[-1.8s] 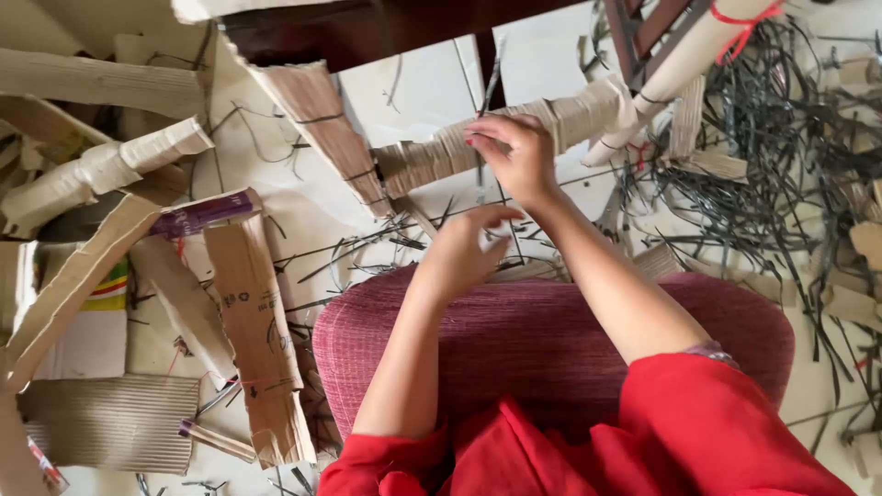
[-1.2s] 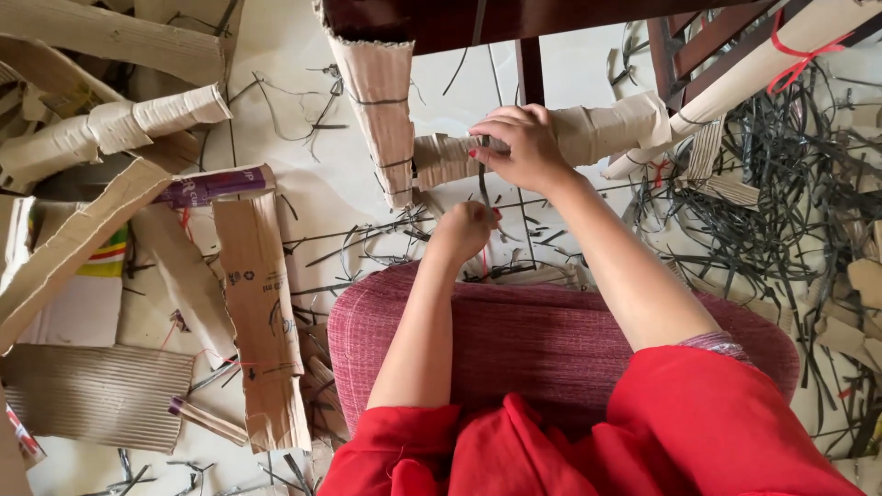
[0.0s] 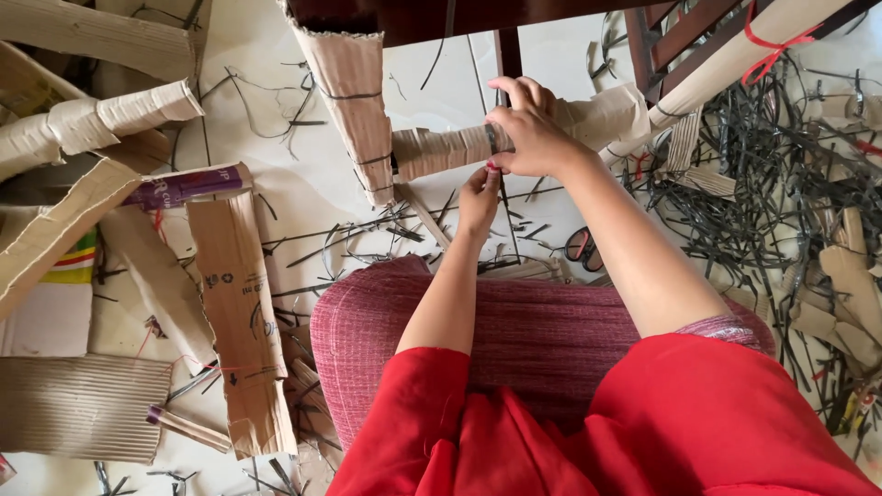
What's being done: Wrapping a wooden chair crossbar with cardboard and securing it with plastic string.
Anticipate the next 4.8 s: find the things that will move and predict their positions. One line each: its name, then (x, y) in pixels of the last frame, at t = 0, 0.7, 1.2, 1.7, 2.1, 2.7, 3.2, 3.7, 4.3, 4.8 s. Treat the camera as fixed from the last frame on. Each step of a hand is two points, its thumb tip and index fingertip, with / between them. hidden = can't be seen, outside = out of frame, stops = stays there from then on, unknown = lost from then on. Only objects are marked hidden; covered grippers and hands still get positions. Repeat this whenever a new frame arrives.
short black plastic string: (493, 143) (490, 144) (490, 137) (497, 132) stops
left hand: (493, 165)/(506, 170) (485, 179)/(489, 189) (487, 156)/(496, 167) (490, 140)/(501, 144) (487, 131)/(498, 136) (499, 144)/(504, 130) (498, 153)/(463, 98) (496, 155)/(440, 97) (508, 146)/(497, 130) (499, 141)/(497, 142)
right hand: (497, 159)/(498, 138) (494, 156)/(491, 160) (503, 151)/(496, 155) (502, 141)/(504, 144) (526, 135)/(527, 131) (509, 149)/(509, 152) (491, 140)/(494, 138) (501, 133)/(496, 134) (509, 132)/(504, 140) (510, 134)/(502, 137)

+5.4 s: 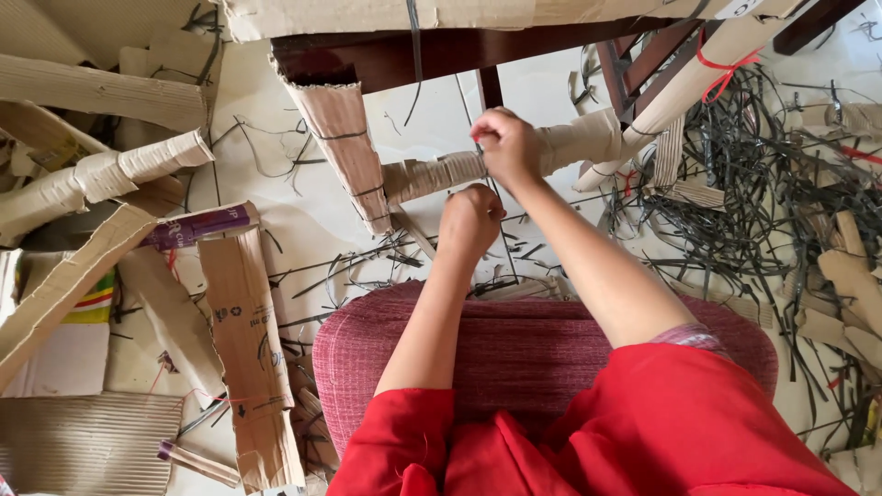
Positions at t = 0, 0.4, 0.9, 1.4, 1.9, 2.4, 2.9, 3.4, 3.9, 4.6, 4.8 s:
left hand: (500, 210)/(499, 210) (509, 201)/(506, 195) (482, 146)/(464, 145) (474, 148)/(467, 150) (494, 163)/(494, 164) (489, 167)/(490, 161) (483, 167)/(485, 156) (480, 170)/(490, 159) (482, 163)/(489, 158) (480, 164)/(489, 161) (461, 145)/(472, 140)
right hand: (480, 134)/(471, 134) (496, 143)/(481, 114) (495, 175)/(492, 173) (503, 193)/(492, 202) (502, 175)/(501, 175) (497, 145)/(495, 152) (495, 164)/(488, 167) (507, 163)/(500, 161) (497, 169)/(490, 169) (493, 174)/(490, 167) (503, 188)/(501, 179)

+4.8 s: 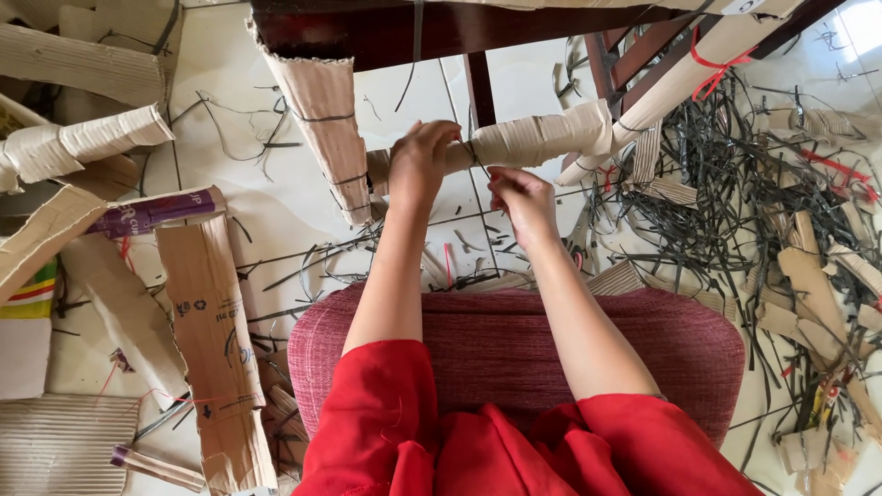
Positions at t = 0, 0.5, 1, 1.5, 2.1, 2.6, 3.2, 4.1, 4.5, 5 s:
scissors with black and pink handles: (573, 240) (573, 240) (573, 240) (581, 239) (573, 242) (534, 247) (505, 225) (517, 251) (522, 247) (532, 233)
left hand: (453, 134)/(464, 129) (441, 127)/(452, 115) (461, 198)/(464, 189) (478, 199)/(485, 197) (479, 203)/(484, 206) (464, 195)/(469, 203) (459, 193)/(465, 201) (460, 210)/(463, 210) (466, 251)/(464, 254) (498, 318)/(496, 323)
right hand: (495, 180)/(492, 170) (476, 186)/(470, 182) (477, 198)/(474, 191) (560, 254)/(562, 261) (560, 266)/(560, 276) (583, 272)/(549, 290) (558, 252)/(514, 273) (528, 277)/(534, 281) (534, 284)/(545, 278) (549, 264)/(559, 260)

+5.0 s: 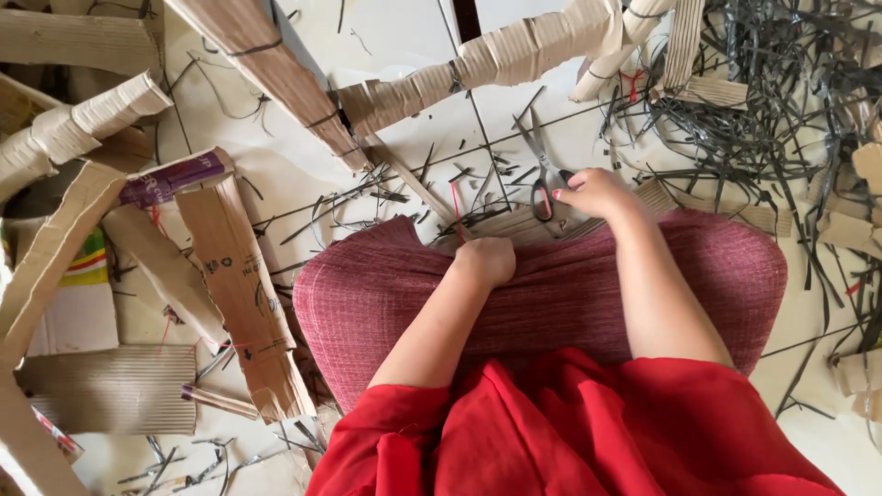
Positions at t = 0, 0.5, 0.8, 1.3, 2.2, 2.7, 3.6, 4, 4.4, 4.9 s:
long black plastic string strands: hidden hidden (660, 171) (589, 167) (540, 175) (536, 142) (491, 139) (490, 135) stops
left hand: (503, 255)/(505, 261) (540, 243)/(549, 230) (559, 230)/(565, 225) (561, 209)/(563, 195) (523, 146)/(533, 172) (524, 138)/(548, 142) (467, 112)/(489, 106) (465, 110)/(483, 103) (454, 105)/(476, 99) (446, 104)/(468, 97)
right hand: (556, 194)/(571, 188) (700, 160)/(696, 153) (654, 161)/(676, 144) (601, 177)/(594, 167) (613, 131)/(607, 127) (554, 194)/(547, 208) (561, 201)/(561, 190) (571, 191)/(571, 184) (569, 192)/(572, 188) (577, 185)/(573, 179)

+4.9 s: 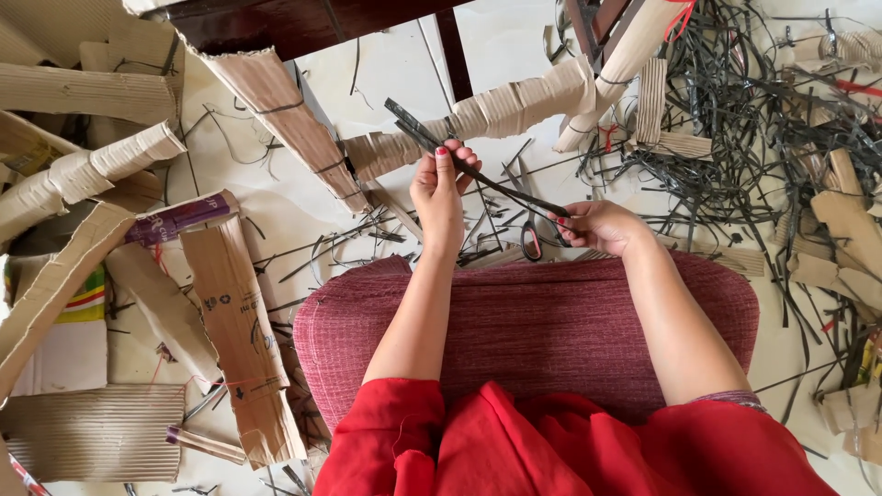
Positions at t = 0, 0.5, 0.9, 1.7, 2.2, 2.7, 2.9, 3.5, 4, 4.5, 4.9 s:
scissors with black and pink handles: (531, 211) (531, 211) (531, 211) (531, 211) (531, 211) (532, 217) (530, 210) (570, 218) (569, 219) (576, 218) (557, 215)
long black plastic string strands: (474, 174) (475, 175) (482, 198) (524, 212) (533, 209) (518, 195) (501, 205) (480, 200) (482, 196) (475, 192) (471, 164)
left hand: (439, 148)/(458, 142) (432, 148)/(451, 141) (431, 153)/(449, 162) (531, 221)/(537, 209) (540, 222)/(544, 220) (527, 203)/(527, 205) (519, 186)/(520, 194) (485, 170)/(498, 175) (493, 175)/(499, 179) (493, 168)/(494, 177) (498, 159)/(487, 161)
right hand: (559, 222)/(556, 217) (563, 221)/(558, 214) (597, 203)/(589, 194) (535, 202)/(538, 191) (534, 210)/(535, 194) (525, 256)/(549, 242) (537, 244)/(555, 236) (649, 258)/(571, 273) (654, 258)/(576, 275) (661, 256)/(581, 275) (631, 253)/(561, 270)

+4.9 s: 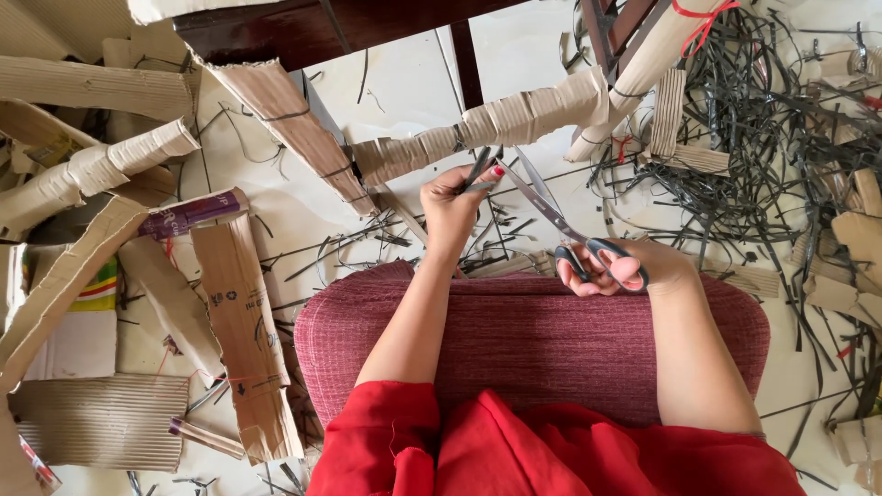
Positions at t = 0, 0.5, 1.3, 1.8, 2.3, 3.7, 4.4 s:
scissors with black and pink handles: (564, 227) (548, 227) (566, 213) (598, 204) (531, 234) (542, 235) (542, 235)
long black plastic string strands: (478, 172) (490, 190) (498, 188) (489, 186) (495, 187) (519, 206) (534, 206)
left hand: (506, 169)/(495, 171) (492, 175)/(490, 169) (490, 180)/(496, 178) (490, 180)/(486, 178) (513, 188)/(501, 187) (520, 191)/(526, 195) (543, 214)/(537, 191)
right hand: (637, 271)/(566, 283) (599, 259)/(546, 289) (628, 214)/(584, 263) (637, 222)/(609, 258) (539, 226)/(538, 220) (525, 192)/(528, 187) (526, 201)/(540, 208)

